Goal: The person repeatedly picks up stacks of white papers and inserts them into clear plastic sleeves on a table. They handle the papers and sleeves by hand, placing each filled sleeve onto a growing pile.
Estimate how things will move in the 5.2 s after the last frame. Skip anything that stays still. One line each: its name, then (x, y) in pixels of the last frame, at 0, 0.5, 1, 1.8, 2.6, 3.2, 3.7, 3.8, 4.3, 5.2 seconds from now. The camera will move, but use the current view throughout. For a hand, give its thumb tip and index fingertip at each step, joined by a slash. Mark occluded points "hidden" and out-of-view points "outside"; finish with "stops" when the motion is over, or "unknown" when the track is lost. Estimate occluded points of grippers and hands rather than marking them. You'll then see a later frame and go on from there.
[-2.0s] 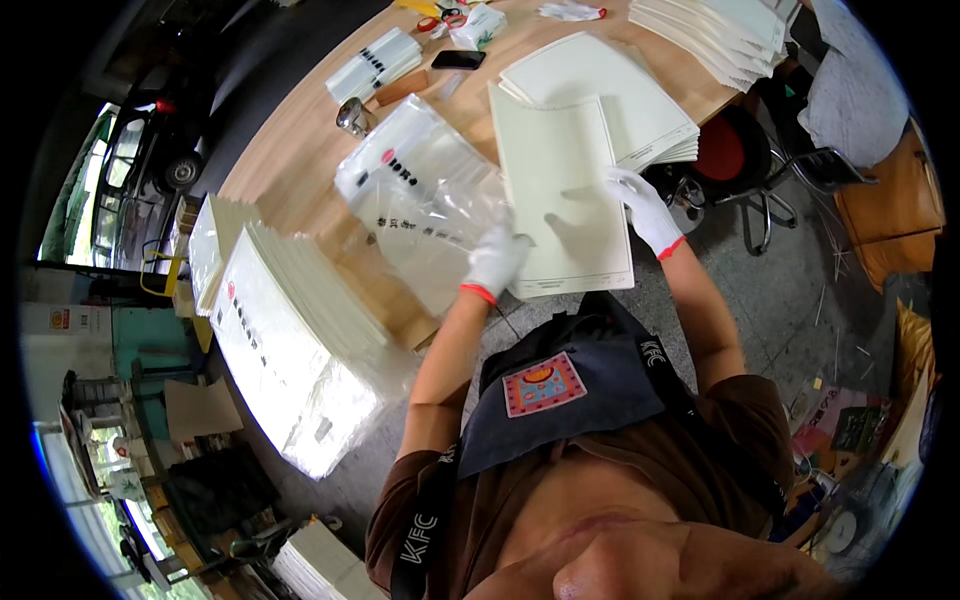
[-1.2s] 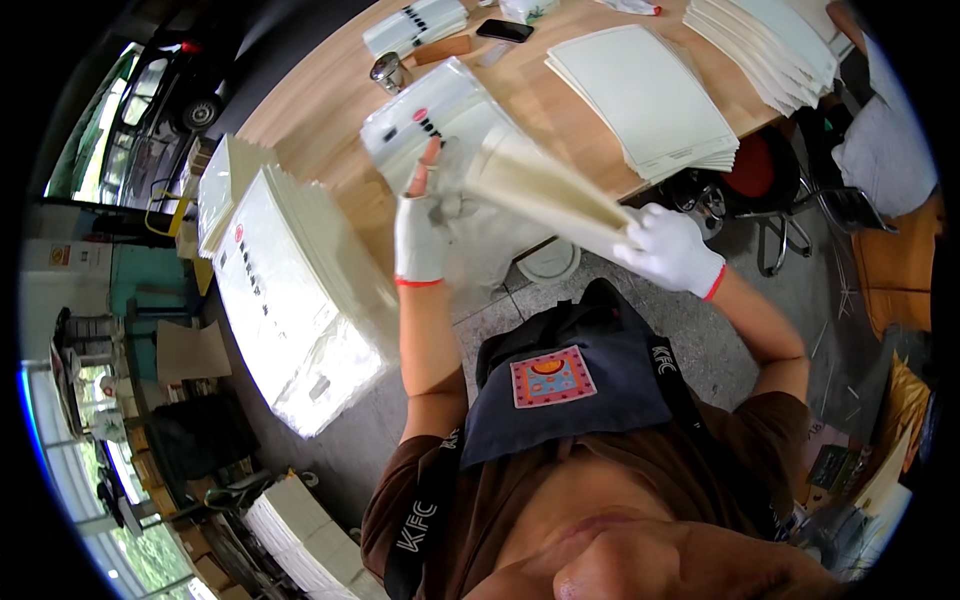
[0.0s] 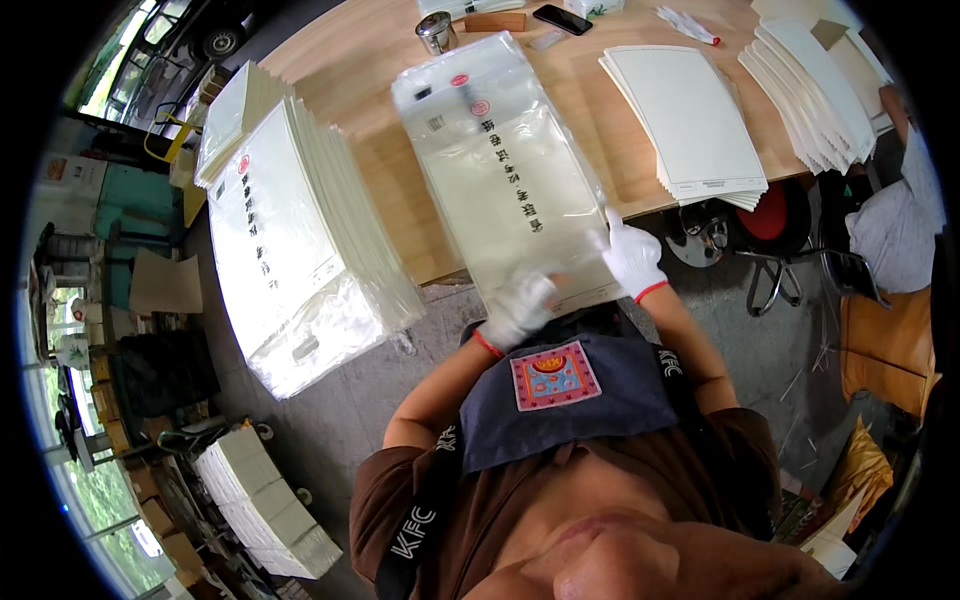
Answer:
white paper booklet: (525, 217) (514, 213) (516, 200) (279, 219) stops
clear printed plastic sleeve: (513, 195) (514, 219) (516, 207) (279, 234) stops
white paper booklet: (687, 117) (687, 117) (687, 117) (687, 117) (687, 117) (687, 117) (687, 117) (699, 120) (621, 192) (575, 209)
clear printed plastic sleeve: (458, 75) (458, 75) (458, 75) (458, 75) (503, 138) (536, 157) (525, 149) (537, 148) (515, 150) (529, 162)
left hand: (548, 286)/(546, 282) (478, 320)/(472, 318) (478, 289)/(475, 288) (276, 360)/(273, 341) (514, 175)/(510, 177) (597, 219)/(618, 209) (552, 184)/(564, 174) (589, 186)/(601, 176) (574, 199)/(575, 199) (546, 277)/(556, 259)
right hand: (601, 234)/(608, 216) (612, 303)/(621, 304) (597, 252)/(596, 242) (372, 302)/(410, 277) (528, 186)/(525, 195) (535, 177)/(545, 170) (674, 199)/(681, 178) (686, 190)/(689, 178) (685, 220)/(676, 213) (602, 205)/(589, 208)

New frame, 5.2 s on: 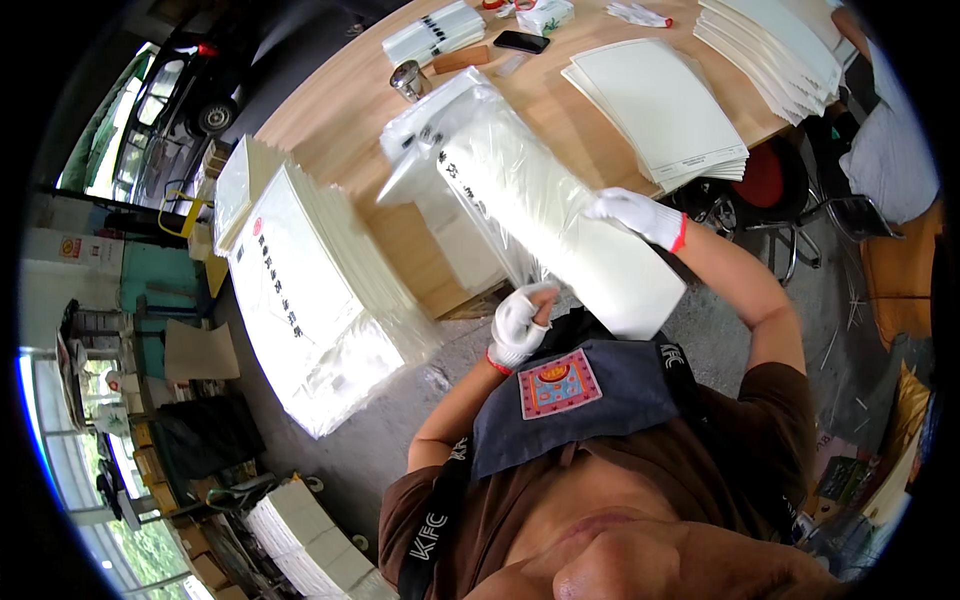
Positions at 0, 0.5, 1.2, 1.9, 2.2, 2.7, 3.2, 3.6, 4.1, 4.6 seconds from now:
white paper booklet: (562, 222) (521, 229) (512, 248) (503, 224) (480, 226) (284, 283) stops
clear printed plastic sleeve: (495, 187) (476, 206) (514, 253) (506, 234) (482, 240) (289, 297) stops
clear printed plastic sleeve: (450, 225) (450, 225) (450, 225) (450, 225) (450, 225) (450, 225) (450, 225) (480, 174) (480, 185) (495, 179)
left hand: (543, 291)/(549, 272) (528, 236)/(531, 228) (506, 371)/(500, 372) (478, 364)/(475, 360) (456, 315)/(437, 303) (272, 399)/(270, 385) (515, 245)/(504, 241) (501, 208)/(501, 207) (496, 175)/(494, 155) (535, 217)/(541, 203)
right hand: (583, 211)/(573, 218) (553, 267)/(542, 239) (626, 319)/(639, 319) (585, 256)/(584, 254) (569, 262)/(560, 260) (352, 307)/(381, 297) (535, 308)/(539, 312) (530, 238)/(532, 241) (541, 206)/(543, 210) (579, 222)/(576, 217)

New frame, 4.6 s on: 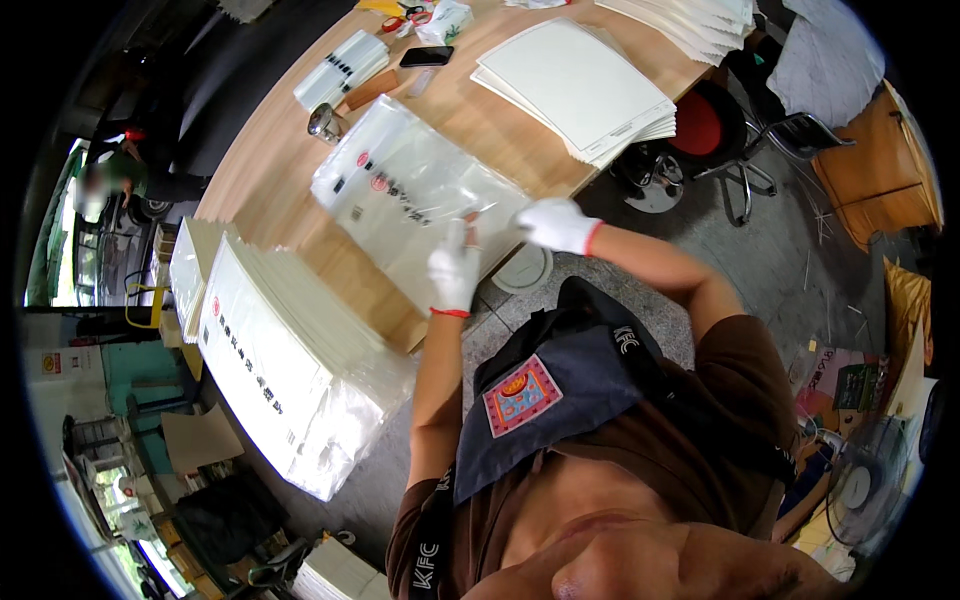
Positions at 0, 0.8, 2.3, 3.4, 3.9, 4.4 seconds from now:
white paper booklet: (578, 85) (546, 177) (483, 224) (467, 264) (452, 231) (411, 255)
clear printed plastic sleeve: (420, 210) (418, 206) (415, 207) (456, 261) (452, 244) (415, 271)
left hand: (475, 231)/(478, 216) (499, 209)/(506, 203) (467, 259)/(474, 240) (473, 361)/(467, 360) (474, 365)/(467, 362) (426, 344)/(422, 350)
right hand: (522, 223)/(517, 219) (597, 184)/(598, 172) (506, 226)/(501, 222) (571, 275)/(582, 266) (578, 282)/(591, 282) (506, 274)/(491, 274)

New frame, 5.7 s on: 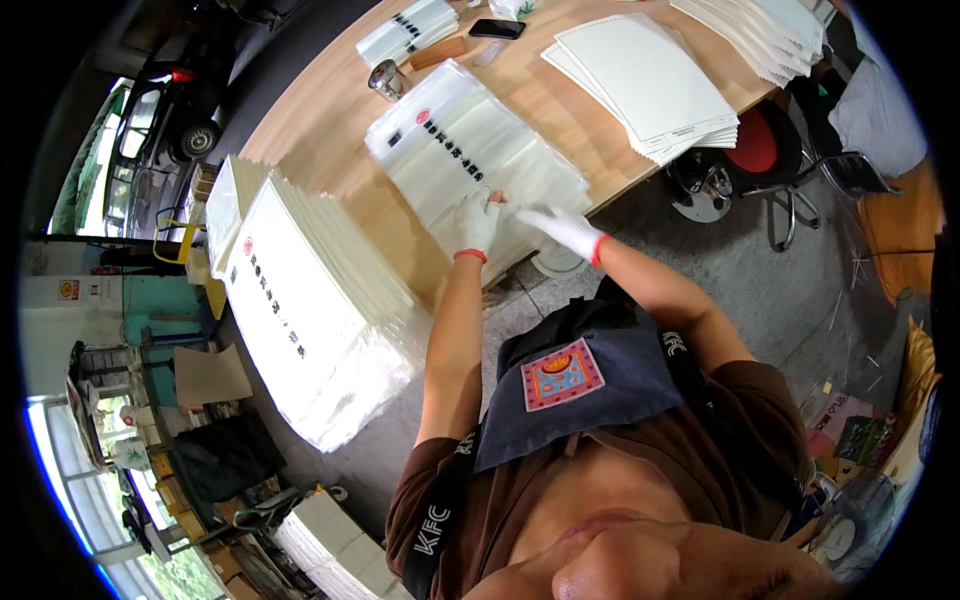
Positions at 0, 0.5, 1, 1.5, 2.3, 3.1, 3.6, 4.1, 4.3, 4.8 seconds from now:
white paper booklet: (645, 81) (645, 81) (645, 81) (631, 128) (553, 166) (498, 162) (514, 224) (515, 234) (494, 198) (474, 218)
clear printed plastic sleeve: (473, 162) (473, 158) (479, 173) (483, 172) (491, 212) (472, 160) (485, 190) (516, 240) (498, 209) (480, 229)
left hand: (495, 201)/(497, 201) (493, 160)/(491, 138) (516, 196)/(520, 183) (582, 160)/(587, 163) (439, 160)/(445, 142) (554, 207)/(570, 191) (469, 269)/(467, 269) (519, 364)/(512, 365) (498, 330)/(494, 330) (471, 299)/(466, 292)
right hand: (525, 217)/(529, 220) (528, 187)/(535, 191) (588, 186)/(593, 178) (615, 192)/(618, 182) (624, 225)/(624, 204) (534, 225)/(519, 202) (575, 201)/(582, 189) (628, 307)/(640, 307) (613, 263)/(628, 264) (562, 245)/(552, 242)

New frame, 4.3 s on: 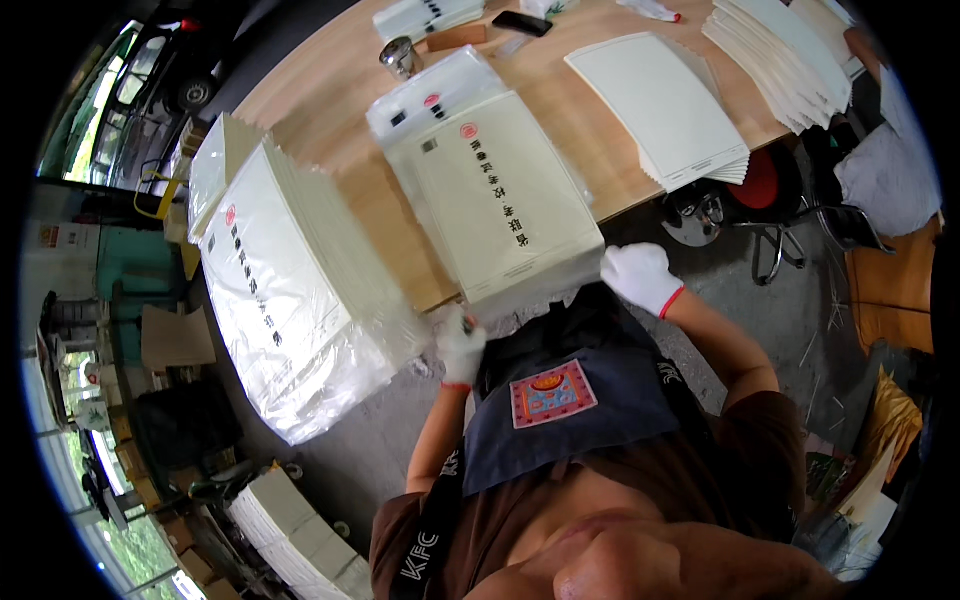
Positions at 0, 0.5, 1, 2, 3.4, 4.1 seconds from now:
white paper booklet: (498, 198) (477, 215) (264, 276) stops
clear printed plastic sleeve: (501, 210) (482, 228) (269, 291) stops
white paper booklet: (657, 105) (657, 105) (657, 105) (657, 105) (638, 173) (586, 177)
clear printed plastic sleeve: (435, 90) (435, 90) (435, 90) (501, 157) (524, 163) (533, 216)
left hand: (480, 331)/(476, 330) (461, 299)/(455, 291) (250, 394)/(245, 385) (492, 179)/(493, 184) (590, 187)/(593, 187) (485, 161)/(491, 137)
right hand: (607, 280)/(620, 284) (558, 255)/(547, 249) (335, 308)/(370, 290) (516, 190)/(516, 194) (620, 242)/(623, 220) (641, 245)/(648, 230)

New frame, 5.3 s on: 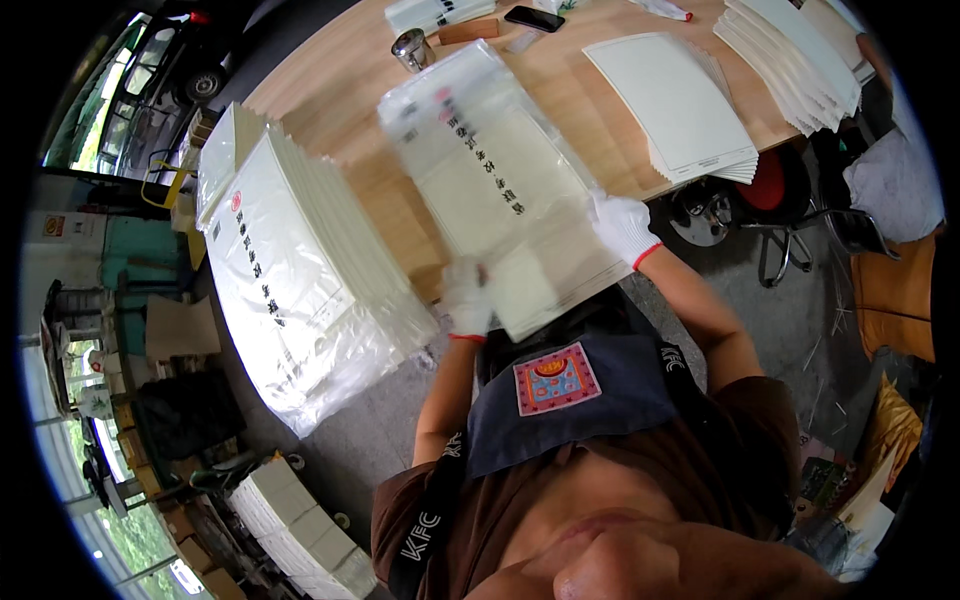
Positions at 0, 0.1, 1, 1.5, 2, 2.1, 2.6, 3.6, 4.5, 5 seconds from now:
white paper booklet: (518, 217) (516, 232) (509, 194) (245, 270) (268, 265) stops
clear printed plastic sleeve: (495, 183) (505, 213) (512, 206) (251, 284) (273, 280) stops
white paper booklet: (670, 102) (670, 102) (670, 102) (670, 102) (670, 102) (670, 102) (670, 102) (678, 102) (626, 189) (596, 224)
clear printed plastic sleeve: hidden (480, 154) (480, 154) (480, 154) (480, 154) (480, 154) (482, 147) (513, 152) (529, 171) (496, 186)
left hand: (487, 272)/(485, 268) (471, 288)/(465, 289) (490, 293)/(488, 298) (224, 407)/(227, 393) (499, 264)/(494, 258) (518, 221)/(511, 216) (486, 161)/(482, 149) (542, 179)/(544, 171) (617, 247)/(618, 198) (545, 214)/(550, 175)
right hand: (590, 213)/(598, 208) (594, 233)/(603, 229) (595, 239)/(590, 236) (339, 284)/(365, 287) (520, 309)/(531, 299) (532, 300)/(542, 294) (518, 185)/(528, 193) (676, 179)/(671, 162) (630, 208)/(628, 208) (616, 234)/(617, 226)

